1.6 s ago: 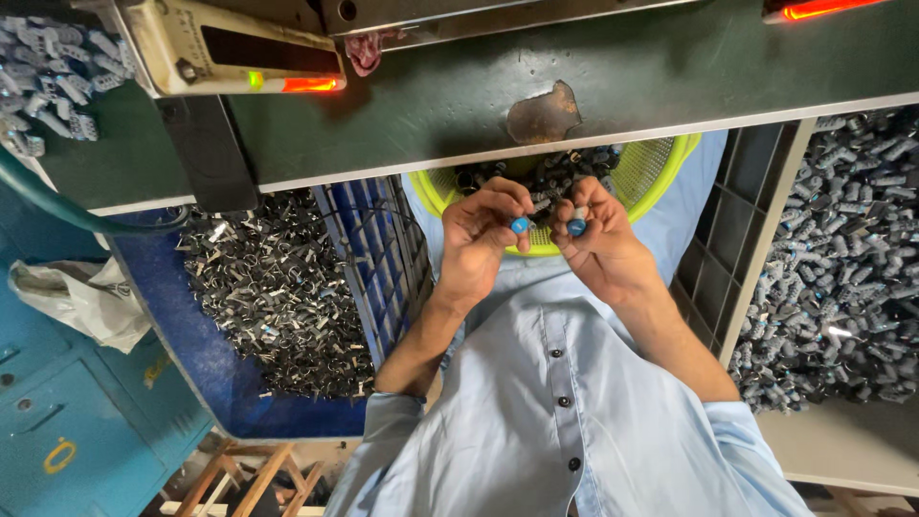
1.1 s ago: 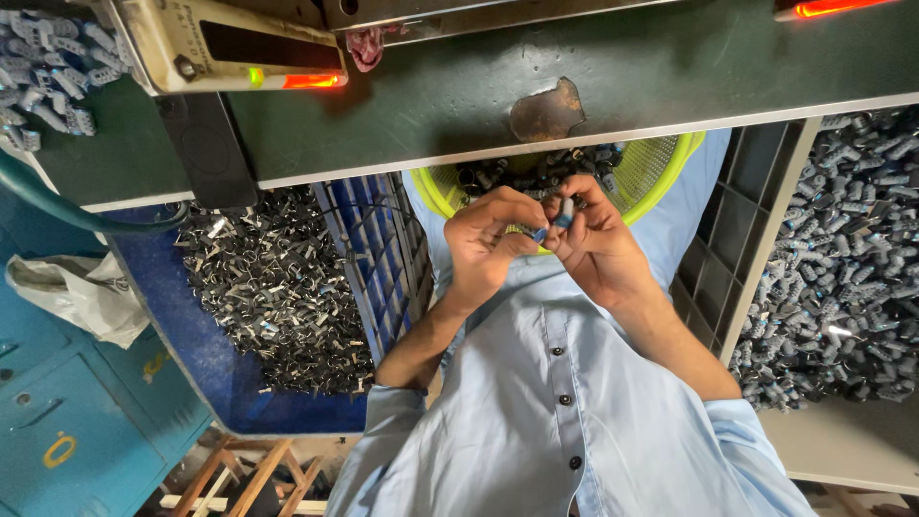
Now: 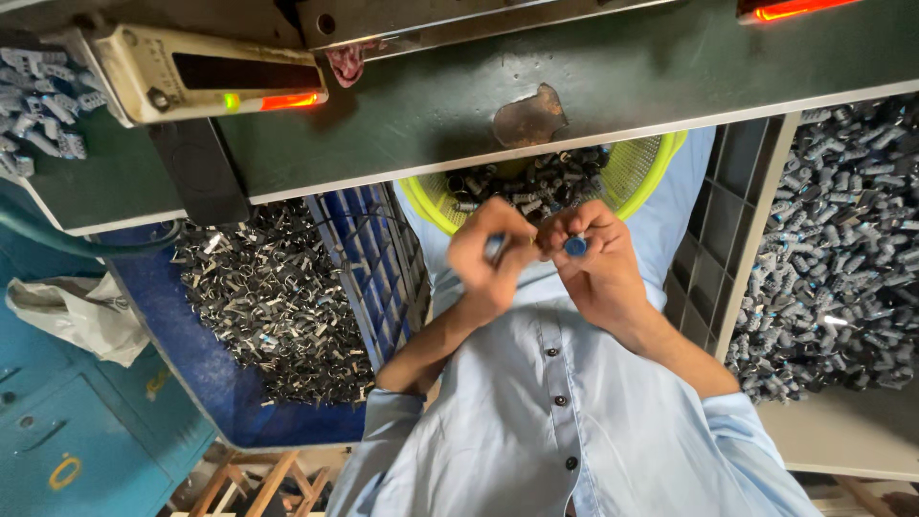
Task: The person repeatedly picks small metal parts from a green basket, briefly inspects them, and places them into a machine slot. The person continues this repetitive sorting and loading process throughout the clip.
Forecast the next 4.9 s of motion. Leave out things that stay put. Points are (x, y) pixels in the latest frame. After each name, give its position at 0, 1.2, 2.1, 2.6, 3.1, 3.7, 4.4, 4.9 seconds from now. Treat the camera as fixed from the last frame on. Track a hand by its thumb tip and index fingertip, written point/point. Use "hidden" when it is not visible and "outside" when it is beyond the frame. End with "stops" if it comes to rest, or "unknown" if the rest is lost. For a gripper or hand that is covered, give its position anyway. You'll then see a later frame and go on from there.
small gray metal part with blue end: (574, 246) (553, 256) hidden hidden hidden hidden hidden hidden
small gray metal part with blue end: hidden hidden hidden hidden (545, 194) (568, 213) (567, 198) hidden
left hand: (537, 233)/(530, 224) (546, 251)/(563, 235) (498, 212)/(496, 187) (502, 179)/(493, 166) (532, 206)/(531, 190) (551, 221)/(559, 209) (417, 325)/(421, 316) (514, 203)/(518, 183)
right hand: (563, 254)/(576, 234) (558, 248)/(546, 233) outside (574, 161)/(571, 132) (546, 209)/(549, 179) (566, 212)/(577, 195) (571, 200)/(573, 184) unknown

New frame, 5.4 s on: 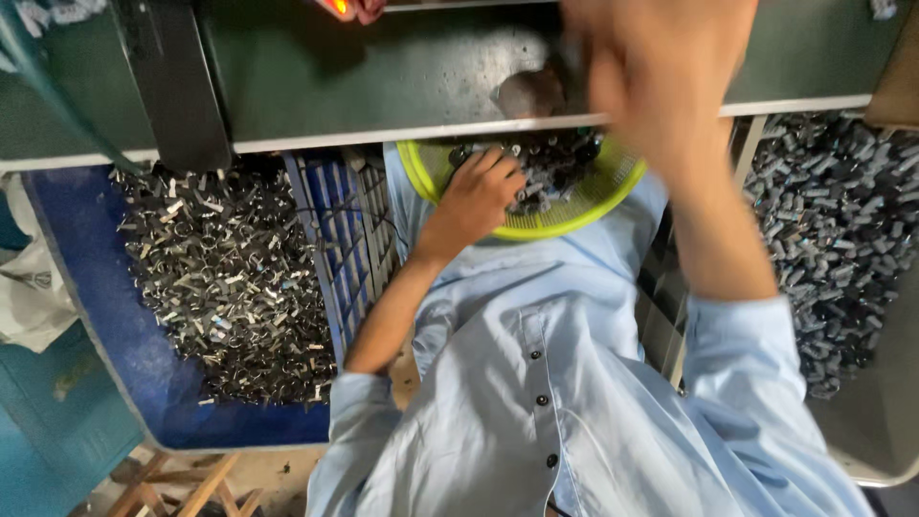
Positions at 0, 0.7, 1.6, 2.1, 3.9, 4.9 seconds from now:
small gray metal part with blue end: hidden hidden hidden hidden (505, 203) (555, 210)
left hand: (514, 195)/(520, 183) (510, 219)/(513, 208) (482, 206)/(479, 224) (526, 176)/(521, 174) (509, 239)/(507, 235) (463, 251)/(458, 256)

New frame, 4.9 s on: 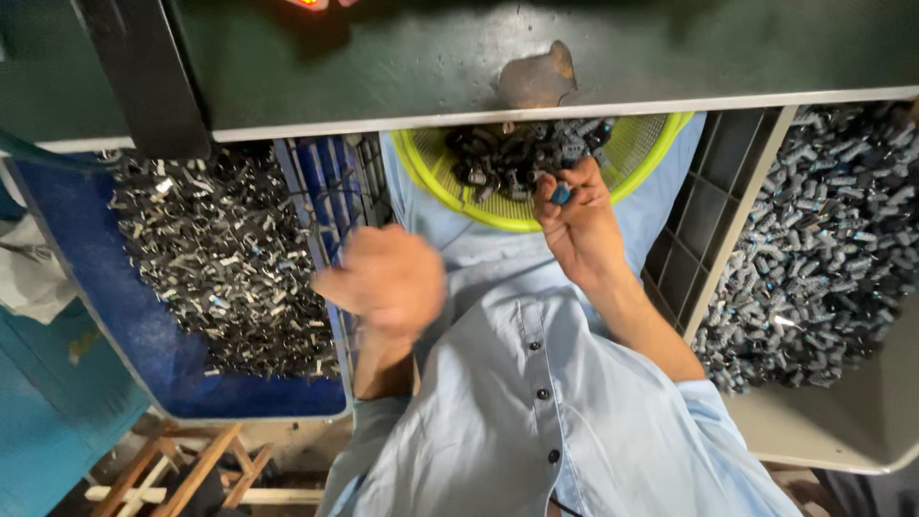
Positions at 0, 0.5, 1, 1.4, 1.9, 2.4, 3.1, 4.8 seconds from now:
small gray metal part with blue end: hidden hidden hidden (535, 192) (550, 176) outside outside hidden
small gray metal part with blue end: hidden hidden hidden hidden hidden (488, 170) (512, 184) hidden
left hand: (461, 241)/(456, 246) (487, 172)/(483, 150) (478, 130)/(479, 102) (528, 195)/(526, 177) (521, 186)/(516, 174) (497, 173)/(499, 159) (484, 196)/(474, 179) (616, 141)/(605, 133)

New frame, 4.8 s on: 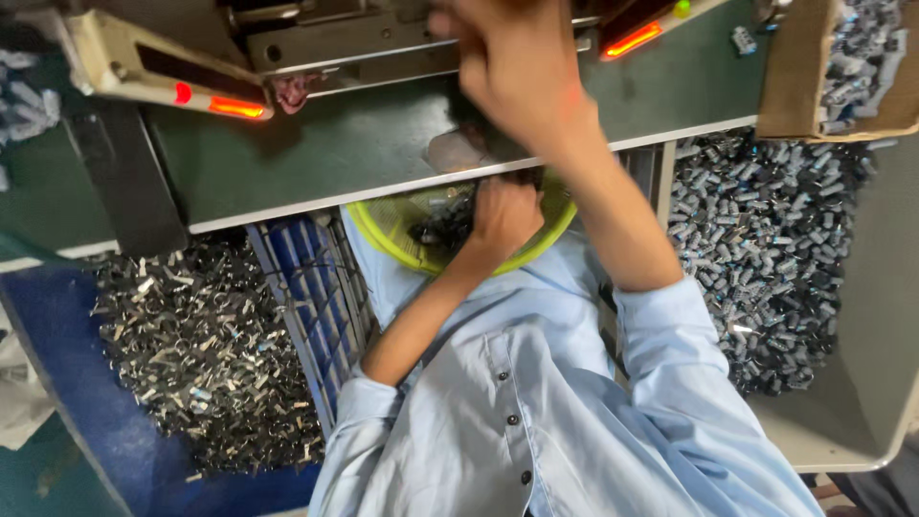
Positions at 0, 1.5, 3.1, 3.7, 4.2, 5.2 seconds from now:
left hand: (547, 192)/(537, 187) (472, 253)/(486, 239) (450, 248)/(456, 240) (486, 250)/(477, 235) (528, 215)/(512, 210) (473, 306)/(475, 287)
right hand: (486, 71)/(461, 50) (520, 216)/(542, 199) (484, 236)/(502, 220) unknown

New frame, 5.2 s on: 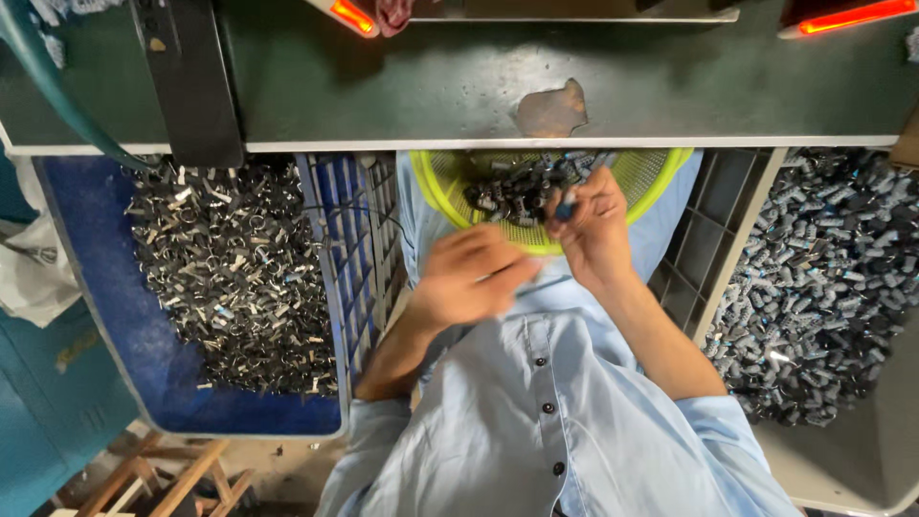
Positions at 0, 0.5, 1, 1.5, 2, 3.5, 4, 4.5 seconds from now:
left hand: (531, 286)/(543, 267) (531, 224)/(536, 208) (550, 226)/(535, 210) (537, 236)/(541, 213) (545, 240)/(534, 227) (542, 200)/(529, 191) (554, 167)/(563, 141) (526, 193)/(521, 176)

